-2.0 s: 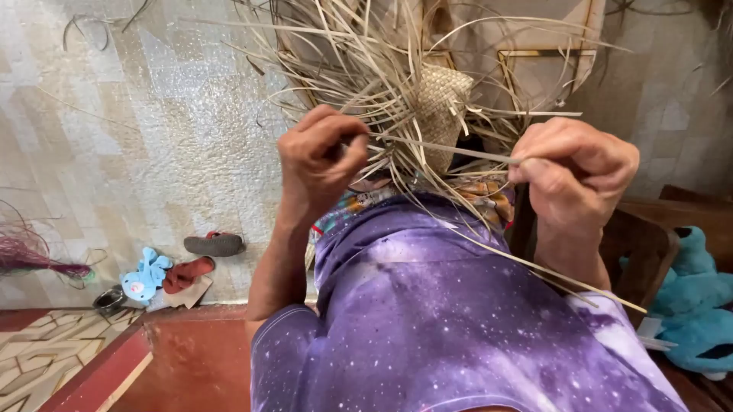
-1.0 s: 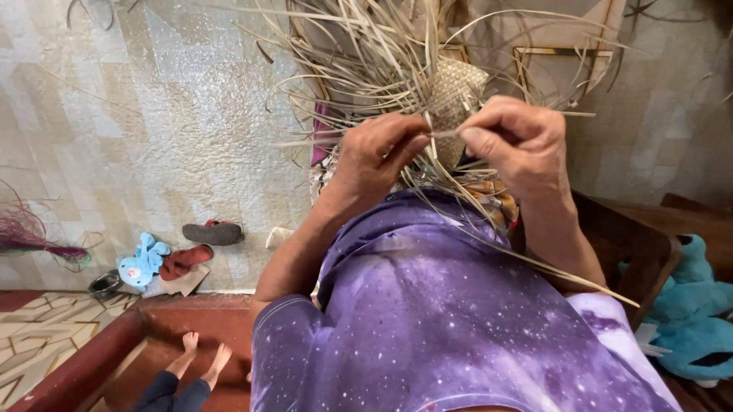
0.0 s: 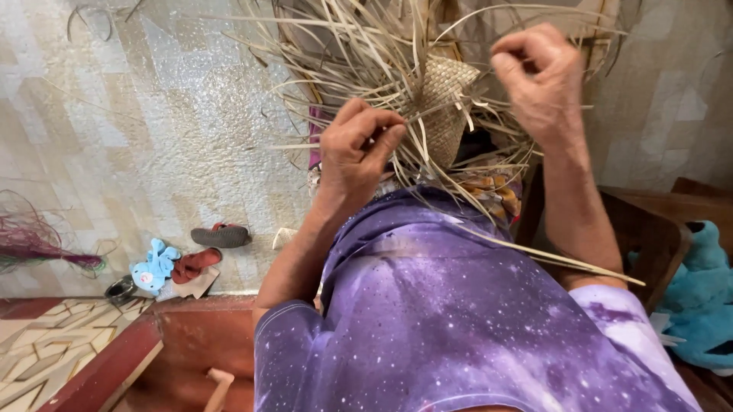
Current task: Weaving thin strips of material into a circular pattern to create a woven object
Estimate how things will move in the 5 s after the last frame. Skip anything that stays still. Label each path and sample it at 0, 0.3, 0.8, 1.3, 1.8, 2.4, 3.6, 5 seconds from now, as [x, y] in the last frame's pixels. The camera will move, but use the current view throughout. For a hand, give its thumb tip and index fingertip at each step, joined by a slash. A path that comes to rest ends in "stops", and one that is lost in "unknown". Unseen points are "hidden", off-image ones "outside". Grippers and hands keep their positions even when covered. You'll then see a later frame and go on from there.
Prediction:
right hand: [500, 51]/[496, 55] [475, 77]/[474, 53] [472, 77]/[467, 67] [460, 87]/[460, 65] [460, 88]/[463, 65] [460, 87]/[462, 66] [459, 89]/[464, 67] [467, 88]/[484, 46]

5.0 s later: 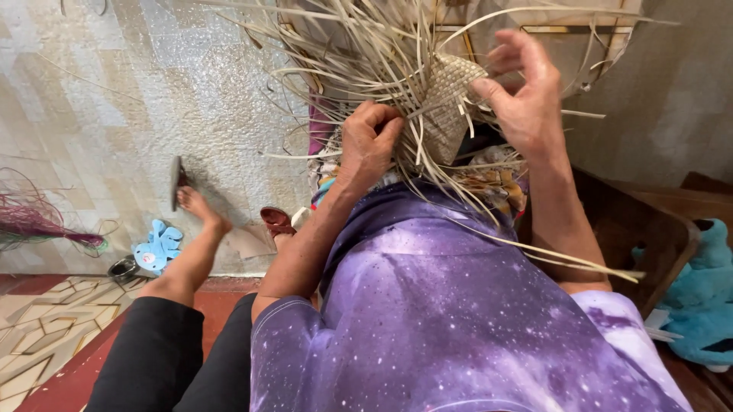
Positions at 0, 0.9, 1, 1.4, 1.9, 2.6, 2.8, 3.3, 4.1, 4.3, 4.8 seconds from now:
left hand: [399, 121]/[401, 124] [403, 120]/[406, 119] [404, 118]/[408, 118] [408, 124]/[410, 121] [413, 125]/[415, 124] [424, 125]/[425, 123] [426, 125]/[426, 123] [426, 125]/[427, 123] [417, 131]/[421, 131] [421, 124]/[427, 125] [426, 125]/[422, 127]
right hand: [476, 80]/[496, 35] [412, 139]/[413, 133] [415, 145]/[419, 150] [414, 151]/[421, 158] [416, 157]/[422, 162] [430, 144]/[430, 139] [431, 144]/[430, 137] [437, 150]/[437, 144] [433, 117]/[425, 108] [429, 123]/[427, 120] [435, 159]/[433, 153]

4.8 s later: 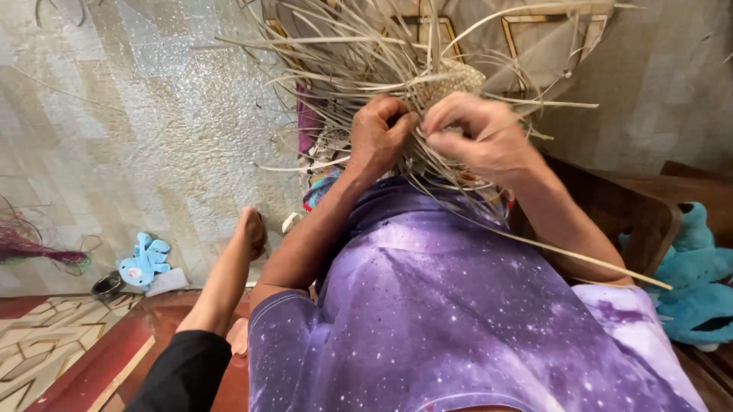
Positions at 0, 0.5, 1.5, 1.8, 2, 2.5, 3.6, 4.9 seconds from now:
left hand: [416, 115]/[411, 116] [423, 118]/[417, 121] [418, 114]/[419, 110] [419, 108]/[420, 104] [416, 106]/[410, 119] [429, 112]/[418, 117] [417, 108]/[395, 122] [423, 99]/[410, 108]
right hand: [426, 143]/[425, 137] [431, 136]/[431, 129] [433, 100]/[419, 97] [433, 116]/[432, 118] [426, 125]/[431, 125] [436, 134]/[441, 134] [434, 104]/[423, 95] [422, 133]/[444, 160]

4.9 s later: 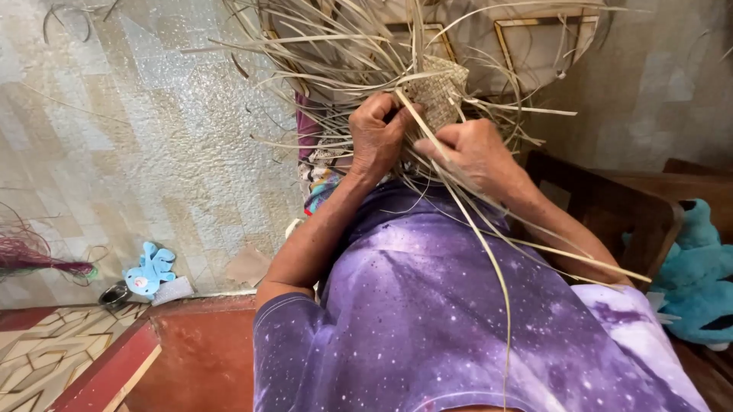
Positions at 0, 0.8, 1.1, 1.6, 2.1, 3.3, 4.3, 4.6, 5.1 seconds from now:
woven straw piece with loose strands: [426, 98] [415, 100] [413, 101] [412, 91] [407, 92] [419, 106] [402, 111] [403, 110] [409, 108]
left hand: [417, 104]/[405, 114] [330, 100]/[321, 100] [396, 119]/[383, 117] [401, 108]/[389, 118] [399, 109]/[391, 116] [394, 98]/[396, 114] [379, 127]/[374, 125] [377, 128]/[375, 129] [391, 130]/[390, 125]
right hand: [417, 138]/[439, 164] [408, 146]/[414, 155] [408, 150]/[416, 159] [402, 128]/[396, 111] [400, 108]/[389, 98] [355, 252]/[307, 238] [430, 85]/[433, 79] [432, 82]/[436, 78] [418, 119]/[414, 113]

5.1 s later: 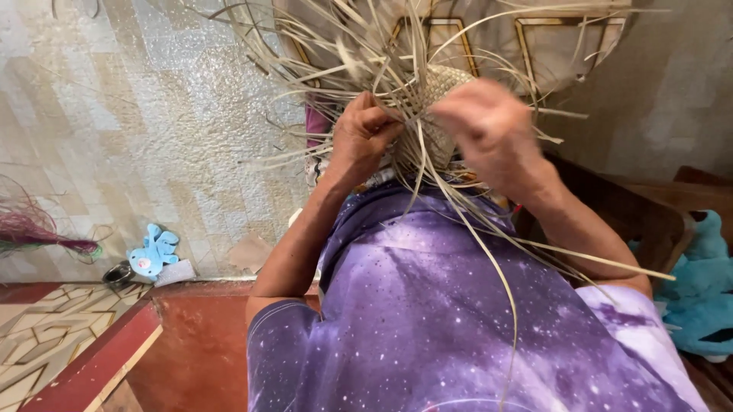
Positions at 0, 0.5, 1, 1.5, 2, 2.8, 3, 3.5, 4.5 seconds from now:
woven straw piece with loose strands: [426, 105] [432, 100] [438, 111] [444, 105] [444, 97] [446, 98] [447, 103] [450, 101] [439, 105]
left hand: [405, 127]/[405, 122] [402, 123]/[410, 120] [413, 128]/[411, 131] [424, 130]/[424, 128] [422, 127]/[418, 127] [426, 120]/[424, 125] [426, 122]/[423, 126] [433, 122]/[429, 129] [427, 124]/[426, 124]
right hand: [436, 119]/[432, 112] [412, 150]/[418, 145] [424, 196]/[425, 203] [431, 147]/[432, 143] [439, 139]/[417, 123] [430, 141]/[428, 137] [441, 151]/[441, 151] [441, 143]/[443, 137] [439, 114]/[429, 109]

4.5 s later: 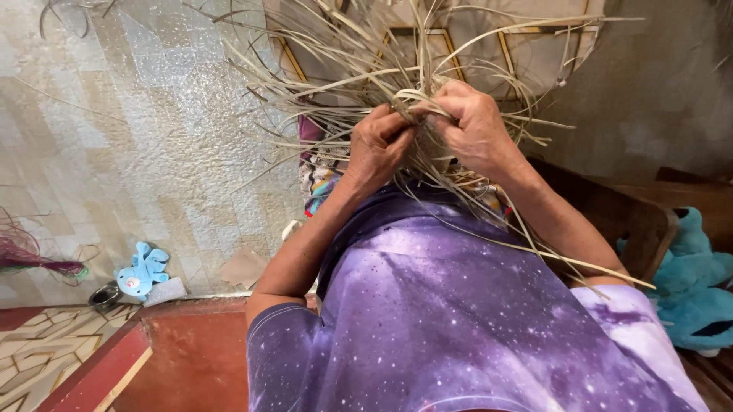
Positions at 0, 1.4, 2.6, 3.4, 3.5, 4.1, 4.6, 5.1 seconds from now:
left hand: [415, 127]/[415, 127] [422, 126]/[414, 134] [419, 124]/[422, 115] [419, 118]/[420, 118] [419, 114]/[416, 124] [426, 111]/[411, 121] [348, 35]/[350, 44] [401, 143]/[392, 135]
right hand: [427, 117]/[416, 112] [432, 143]/[433, 143] [431, 109]/[415, 104] [425, 116]/[434, 120] [433, 132]/[444, 127] [438, 136]/[444, 136] [419, 149]/[430, 162] [416, 147]/[426, 161]

